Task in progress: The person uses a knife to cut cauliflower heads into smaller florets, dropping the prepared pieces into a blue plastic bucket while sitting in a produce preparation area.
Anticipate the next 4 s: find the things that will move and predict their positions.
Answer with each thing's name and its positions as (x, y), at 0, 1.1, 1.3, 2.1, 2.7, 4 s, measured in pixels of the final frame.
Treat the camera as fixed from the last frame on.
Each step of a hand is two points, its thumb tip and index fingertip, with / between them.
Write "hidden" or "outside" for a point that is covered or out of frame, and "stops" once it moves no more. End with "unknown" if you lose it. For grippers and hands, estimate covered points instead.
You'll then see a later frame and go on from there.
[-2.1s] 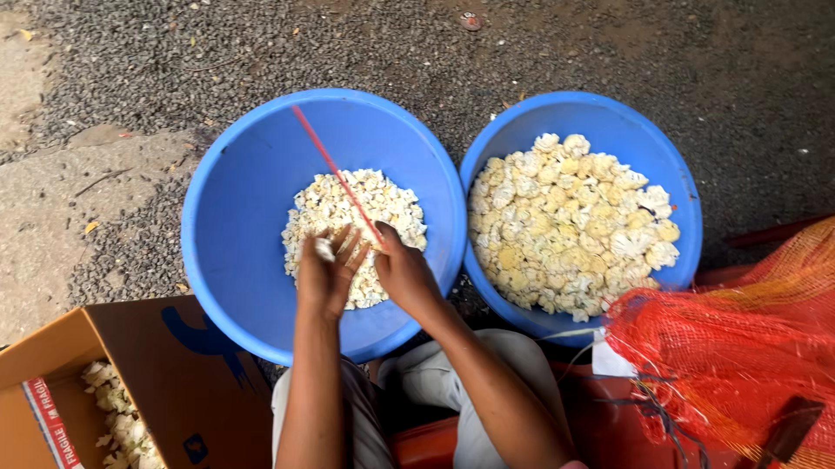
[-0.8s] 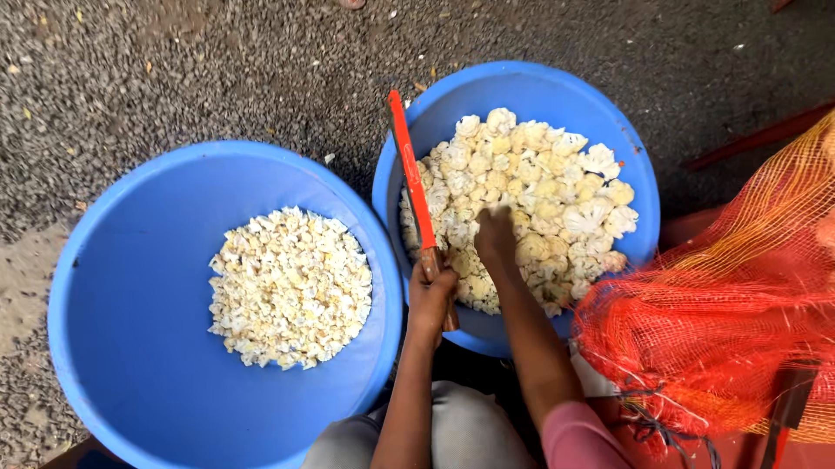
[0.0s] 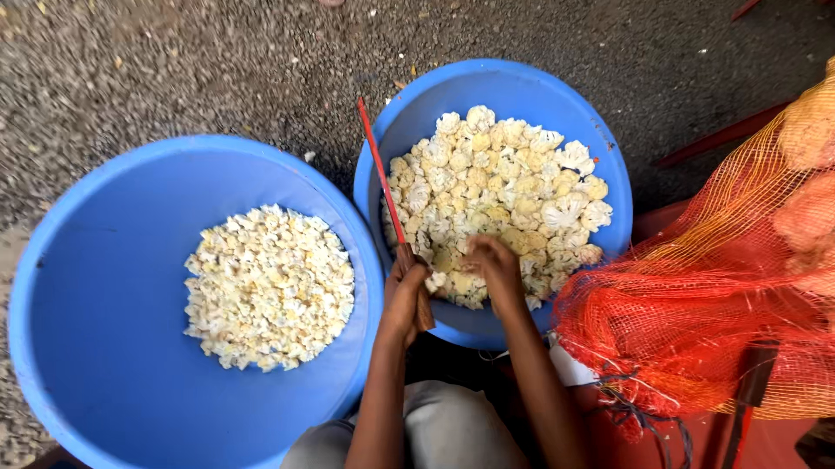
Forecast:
long red knife with wooden handle: (391, 211) (399, 218) (391, 217) (440, 204) (541, 205) (214, 304)
large cauliflower chunk: hidden hidden hidden (478, 236) hidden (302, 328)
small white cauliflower piece: (436, 280) (432, 302) (425, 304) (451, 313) hidden hidden
left hand: (422, 270)/(426, 262) (430, 263)/(419, 257) (426, 258)/(404, 244) (455, 275)/(453, 236) (506, 323)/(490, 265) (255, 357)/(273, 330)
right hand: (475, 250)/(471, 246) (460, 248)/(476, 229) (460, 247)/(477, 234) (497, 240)/(498, 219) (510, 271)/(499, 275) (298, 273)/(293, 262)

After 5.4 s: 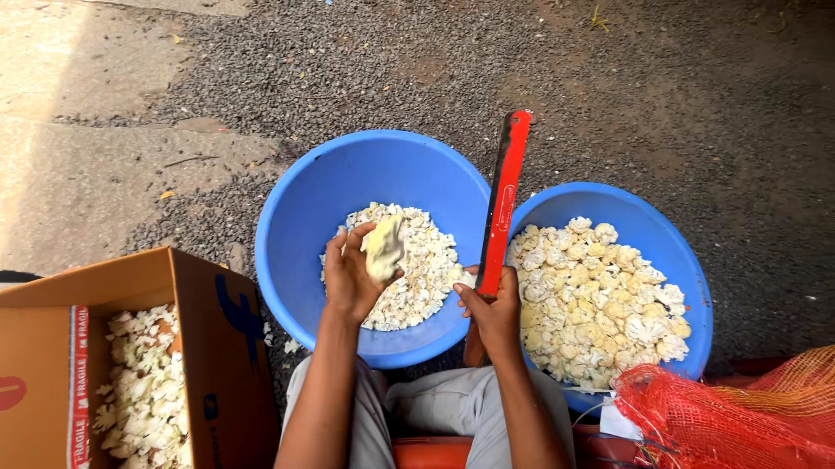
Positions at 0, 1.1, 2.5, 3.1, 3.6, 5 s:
long red knife with wooden handle: (497, 237) (469, 245) (194, 323) (439, 235) (440, 242) (433, 250)
large cauliflower chunk: (384, 248) (427, 332) (433, 324) (427, 326) (430, 326) (420, 341)
left hand: (344, 235)/(374, 230) (448, 297)/(454, 270) (436, 259)/(443, 273) (437, 275)/(451, 270) (441, 281)/(446, 272) (442, 282)/(444, 302)
right hand: (457, 287)/(477, 272) (451, 289)/(478, 282) (306, 400)/(292, 385) (457, 286)/(464, 261) (454, 294)/(464, 264) (446, 296)/(450, 275)

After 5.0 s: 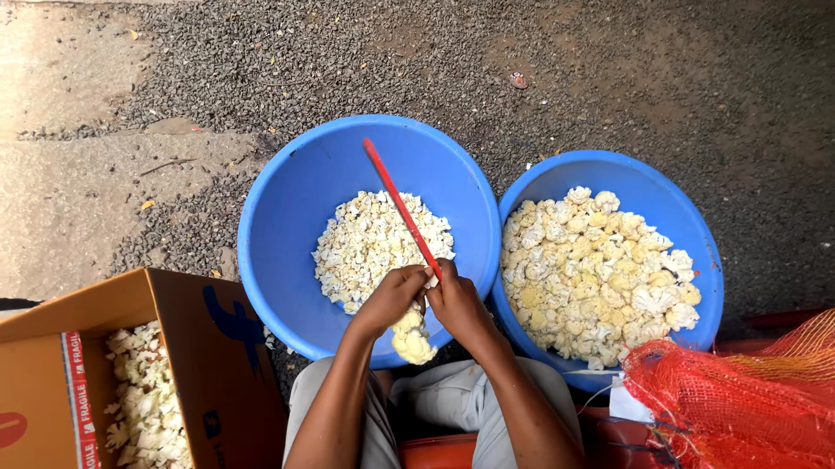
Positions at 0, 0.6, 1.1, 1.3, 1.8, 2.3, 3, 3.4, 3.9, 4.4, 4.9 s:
long red knife with wooden handle: (417, 237) (442, 256) (412, 234) (401, 244) (362, 260) (431, 228) (457, 229) (449, 234) (445, 233) (441, 231) (405, 229)
large cauliflower chunk: (412, 334) (410, 300) (418, 273) (403, 280) (394, 294) (394, 261) (435, 269) (434, 277) (439, 269) (424, 269) (426, 261)
left hand: (429, 271)/(434, 291) (375, 233)/(386, 243) (395, 245)/(410, 246) (382, 241)/(404, 243) (346, 237)/(365, 248) (354, 240)/(368, 247) (431, 251)/(444, 261) (435, 258)/(447, 252) (417, 246)/(444, 246) (404, 227)/(432, 245) (427, 240)/(431, 256)
right hand: (435, 284)/(437, 261) (424, 280)/(430, 277) (415, 289)/(432, 267) (407, 303)/(424, 281) (405, 311)/(419, 281) (425, 269)/(433, 268) (437, 259)/(449, 262) (447, 255)/(442, 276) (406, 289)/(394, 312) (452, 280)/(457, 265) (446, 282)/(452, 241)

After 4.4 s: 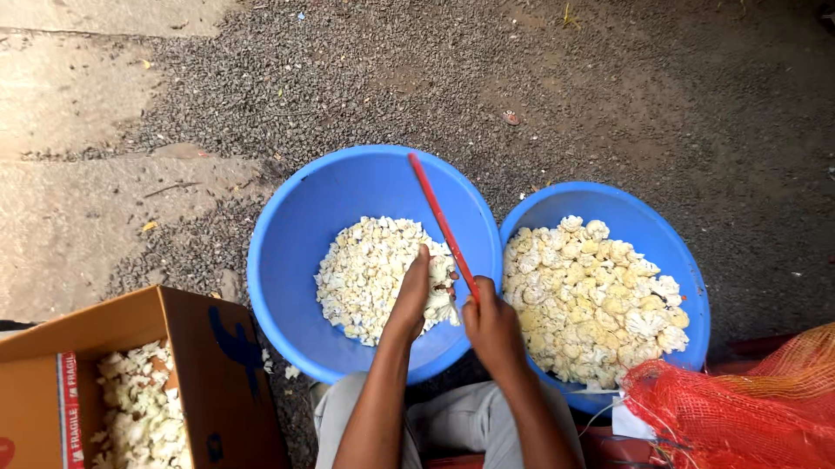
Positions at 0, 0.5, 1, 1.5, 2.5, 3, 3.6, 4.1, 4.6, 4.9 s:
long red knife with wooden handle: (457, 253) (422, 251) (473, 249) (418, 258) (444, 253) (472, 254) (460, 257) (442, 252) (469, 261) (497, 273)
left hand: (421, 249)/(446, 266) (442, 261)/(445, 276) (424, 251)/(434, 277) (427, 264)/(437, 280) (453, 279)/(454, 266) (447, 286)/(450, 259) (444, 282)/(453, 287) (444, 275)/(454, 286) (441, 272)/(452, 285) (428, 261)/(447, 258)
right hand: (468, 299)/(472, 285) (461, 301)/(467, 262) (476, 285)/(486, 259) (453, 303)/(461, 269) (465, 296)/(474, 261) (466, 291)/(462, 285) (460, 292)/(463, 281) (463, 306)/(472, 265) (458, 295)/(453, 281) (479, 279)/(480, 282)

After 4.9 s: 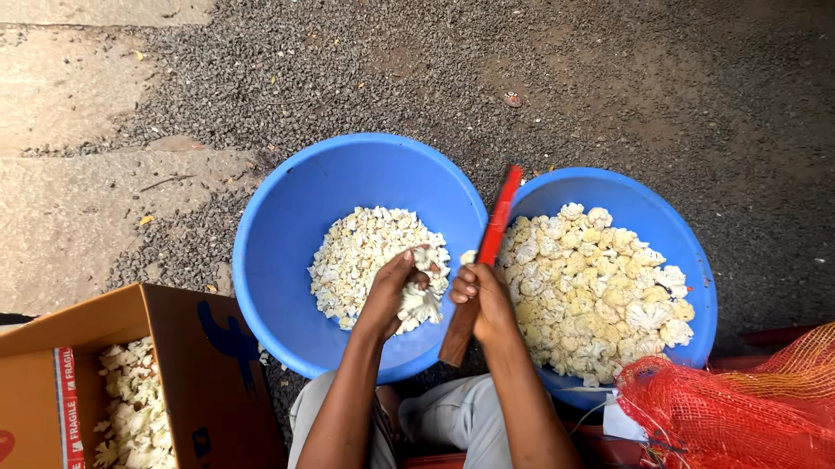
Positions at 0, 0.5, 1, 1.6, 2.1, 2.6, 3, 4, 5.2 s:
long red knife with wooden handle: (484, 263) (445, 238) (465, 248) (452, 244) (449, 259) (436, 263) (425, 261) (413, 259) (145, 402)
large cauliflower chunk: (417, 289) (438, 283) (420, 287) (412, 275) (421, 279) (421, 278) (419, 281) (421, 277) (413, 270)
left hand: (410, 252)/(431, 248) (441, 279)/(449, 274) (389, 254)/(380, 253) (400, 258)/(415, 250) (409, 262)/(416, 235) (401, 258)/(434, 252) (402, 257)/(435, 258) (401, 259)/(425, 264) (374, 246)/(413, 245)
right hand: (465, 270)/(467, 272) (448, 285)/(462, 262) (453, 274)/(465, 269) (449, 277)/(447, 279) (427, 286)/(442, 285) (418, 291)/(437, 294) (414, 290)/(434, 268) (420, 286)/(430, 288) (232, 393)/(228, 452)

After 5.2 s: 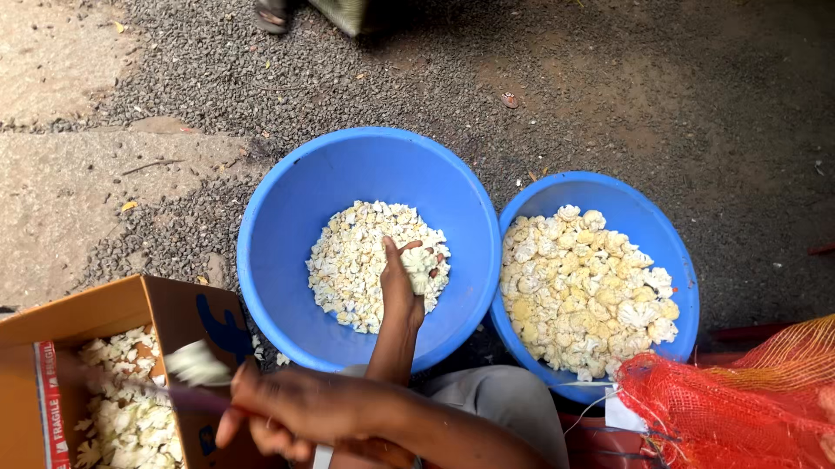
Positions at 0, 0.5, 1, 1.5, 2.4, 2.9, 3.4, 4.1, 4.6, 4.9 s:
long red knife with wooden handle: (157, 391) (480, 256) (404, 240) (458, 247) (410, 228) (472, 241) (431, 238) (426, 228) (441, 246) (404, 253)
large cauliflower chunk: (420, 267) (415, 264) (424, 276) (419, 281) (438, 282) (442, 271) (436, 274) (439, 279) hidden hidden
left hand: (383, 241)/(420, 243) (413, 251)/(415, 243) (421, 246)/(428, 264) (410, 245)/(427, 259) (446, 271)/(449, 293) (440, 271)/(441, 286) (435, 269)/(442, 264) (440, 269)/(451, 273) (377, 246)/(392, 247) (363, 246)/(385, 244)
right hand: (248, 384)/(239, 445) (459, 265)/(469, 259) (430, 293)/(440, 285) (438, 281)/(445, 276) (448, 284)/(448, 266) (456, 269)/(452, 275) (442, 295)/(448, 280) (445, 287)/(454, 273) (441, 284)/(449, 276) (419, 294)/(422, 294)

